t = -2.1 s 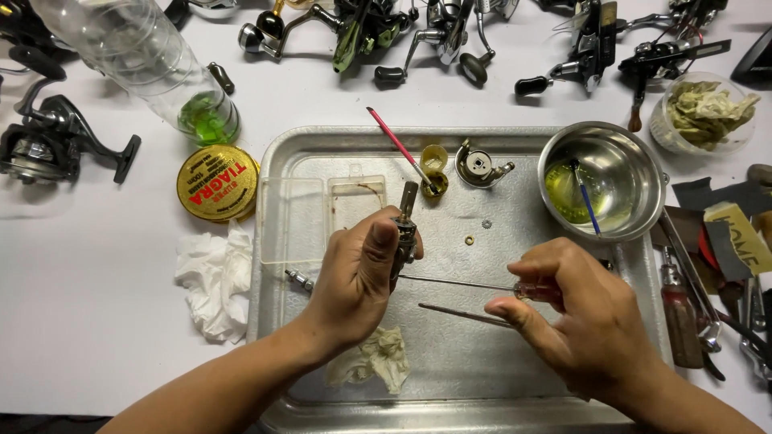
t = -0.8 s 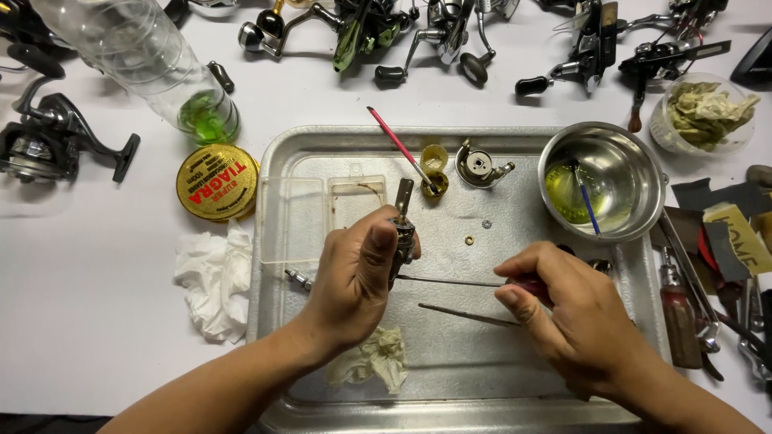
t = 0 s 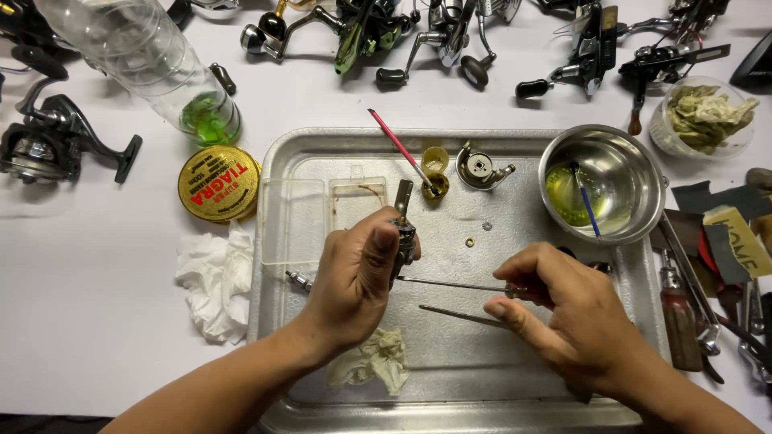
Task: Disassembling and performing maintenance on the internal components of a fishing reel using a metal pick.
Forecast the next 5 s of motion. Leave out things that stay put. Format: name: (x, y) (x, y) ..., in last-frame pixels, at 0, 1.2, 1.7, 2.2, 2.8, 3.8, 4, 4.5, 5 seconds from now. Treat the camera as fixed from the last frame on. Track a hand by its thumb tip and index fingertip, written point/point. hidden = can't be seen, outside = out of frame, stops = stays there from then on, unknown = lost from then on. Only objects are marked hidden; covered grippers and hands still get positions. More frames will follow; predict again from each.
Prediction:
fishing reel body: (403, 240) (410, 244) (399, 241) (387, 237) (394, 238) (400, 239) (403, 239) (408, 237) (412, 237)
red-handled flat screwdriver: (502, 289) (496, 286) (498, 285) (503, 286) (513, 267) (509, 282) (508, 282) (502, 282) (501, 282)
left hand: (386, 233)/(409, 272) (401, 243)/(407, 279) (379, 226)/(411, 266) (358, 211)/(408, 247) (377, 218)/(416, 248) (388, 220)/(416, 252) (390, 222)/(415, 254) (400, 229)/(422, 260) (405, 229)/(417, 261)
right hand: (493, 306)/(504, 281) (497, 287)/(490, 289) (509, 293)/(501, 284) (511, 300)/(509, 283) (533, 281)/(517, 265) (530, 286)/(513, 281) (529, 287)/(512, 283) (523, 288)/(505, 282) (519, 289)/(505, 282)

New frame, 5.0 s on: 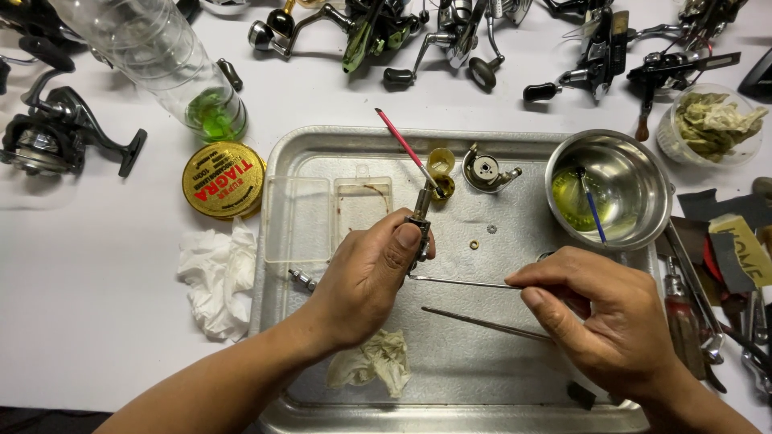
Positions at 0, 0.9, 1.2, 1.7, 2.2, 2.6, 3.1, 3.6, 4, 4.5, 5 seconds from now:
red-handled flat screwdriver: (508, 286) (500, 284) (500, 283) (496, 286) (490, 290) (489, 292) (489, 291) (487, 295) (485, 298) (483, 300) (480, 304)
left hand: (414, 230)/(424, 263) (425, 235)/(430, 266) (425, 235)/(430, 266) (428, 238)/(432, 266) (430, 240)/(432, 267) (430, 242)/(433, 267) stops
right hand: (526, 293)/(512, 286) (515, 290)/(504, 284) (512, 289)/(503, 282) (505, 293)/(494, 286) (499, 296)/(492, 292) (498, 299)/(489, 293) (498, 299)/(489, 292) (494, 303)/(489, 297) (490, 306)/(485, 298) (490, 306)/(481, 298) (481, 317)/(474, 299)

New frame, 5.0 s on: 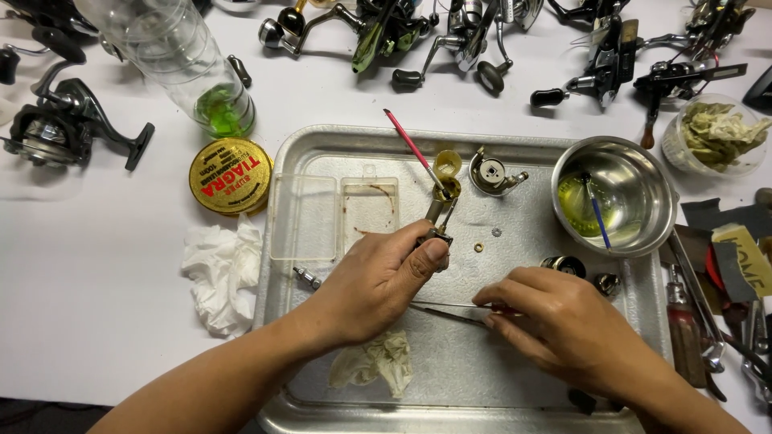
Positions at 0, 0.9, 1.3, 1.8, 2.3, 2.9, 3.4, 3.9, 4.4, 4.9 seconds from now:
fishing reel body: (437, 240) (437, 241) (436, 241) (439, 244) (436, 242) (439, 249) (437, 250) (428, 259) (423, 250) (403, 242)
red-handled flat screwdriver: (484, 306) (484, 315) (485, 316) (484, 317) (481, 322) (482, 323) (482, 323) (480, 325) (484, 322) (487, 324)
left hand: (444, 247)/(432, 274) (446, 247)/(428, 272) (446, 248)/(429, 272) (452, 255)/(427, 273) (449, 251)/(430, 273) (438, 241)/(458, 268) (434, 236)/(460, 260) (418, 225)/(434, 253) (407, 212)/(437, 242) (383, 214)/(415, 232)
right hand: (485, 320)/(478, 302) (487, 322)/(489, 314) (486, 321)/(487, 313) (484, 324)/(485, 312) (479, 325)/(483, 317) (481, 325)/(482, 318) (475, 332)/(485, 319) (478, 331)/(484, 315) (487, 325)/(488, 311) (498, 324)/(495, 319)

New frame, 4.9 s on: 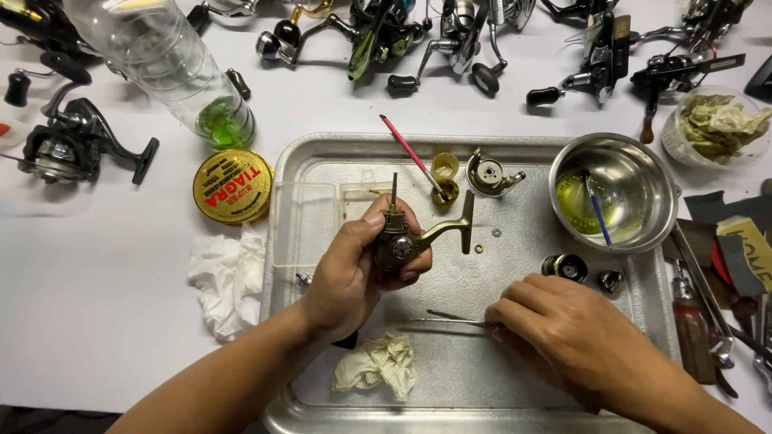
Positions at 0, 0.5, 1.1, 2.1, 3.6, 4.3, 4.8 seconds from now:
fishing reel body: (399, 246) (426, 248) (434, 249) (434, 242) (440, 250) (429, 243) (361, 210)
red-handled flat screwdriver: (489, 324) (541, 289) (535, 289) (538, 281) (501, 261) (493, 249) (475, 226)
left hand: (379, 219)/(411, 235) (417, 237)/(417, 241) (427, 248)/(424, 249) (434, 256)/(427, 245) (450, 272)/(424, 248) (441, 259)/(412, 244) (345, 198)/(341, 197)
right hand: (499, 324)/(496, 319) (559, 296)/(548, 289) (546, 293)/(537, 291) (533, 294)/(544, 284) (464, 280)/(466, 264) (453, 257)/(459, 259) (462, 240)/(463, 236)

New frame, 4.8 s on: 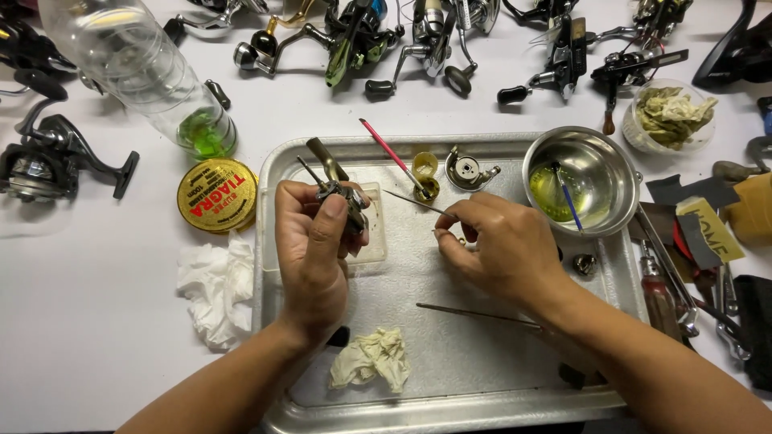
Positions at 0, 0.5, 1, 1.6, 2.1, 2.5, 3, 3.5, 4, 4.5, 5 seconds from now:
fishing reel body: (347, 207) (355, 211) (417, 238) (448, 262) (435, 243) (376, 203) (398, 216) (427, 234) stops
red-handled flat screwdriver: (457, 218) (461, 219) (519, 227) (504, 243) (494, 227) (479, 225) (513, 222) (490, 242) stops
left hand: (332, 197)/(327, 196) (333, 197)/(338, 201) (403, 239)/(395, 240) (451, 287)/(450, 250) (440, 258)/(432, 232) (362, 199)/(366, 192) (381, 205)/(392, 206) (422, 247)/(405, 235) (423, 249)/(403, 238) (422, 246)/(399, 237) (421, 245)/(397, 237)
right hand: (445, 233)/(447, 229) (444, 228)/(445, 224) (480, 237)/(477, 236) (465, 257)/(461, 251) (467, 241)/(466, 242) (455, 235)/(453, 231) (477, 226)/(470, 228) (444, 259)/(449, 250) stops

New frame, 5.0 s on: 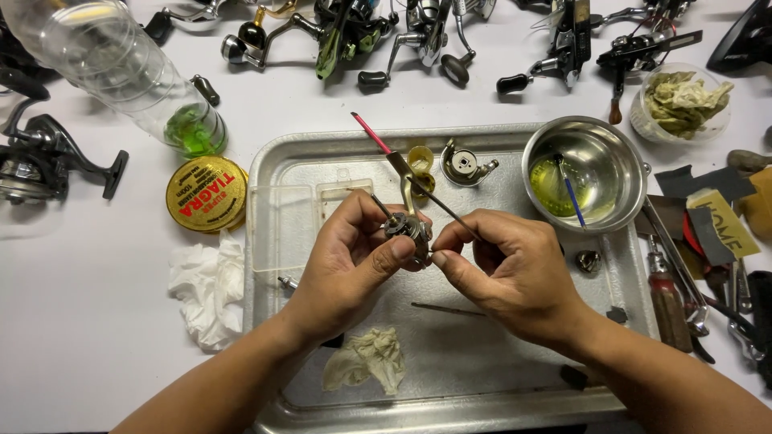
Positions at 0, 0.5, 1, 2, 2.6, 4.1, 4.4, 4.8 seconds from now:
fishing reel body: (410, 234) (377, 212) (367, 215) (416, 256) (415, 253) (332, 198) (370, 202) (367, 198)
red-handled flat screwdriver: (481, 239) (458, 218) (496, 215) (466, 256) (469, 248) (485, 232) (490, 224) (494, 244)
tiny dark screw: (431, 252) (436, 230) (429, 245) stops
left hand: (408, 246)/(383, 237) (368, 207)/(362, 213) (336, 192)/(374, 200) (401, 244)/(427, 253) (398, 239)/(421, 247) (295, 185)/(334, 179) (359, 211)/(346, 195) (353, 211)/(337, 194)
right hand: (436, 256)/(439, 256) (447, 236)/(444, 225) (468, 226)/(469, 215) (434, 267)/(447, 252) (445, 255)/(450, 247) (469, 233)/(472, 243) (487, 232)/(477, 219) (479, 241)/(468, 235)

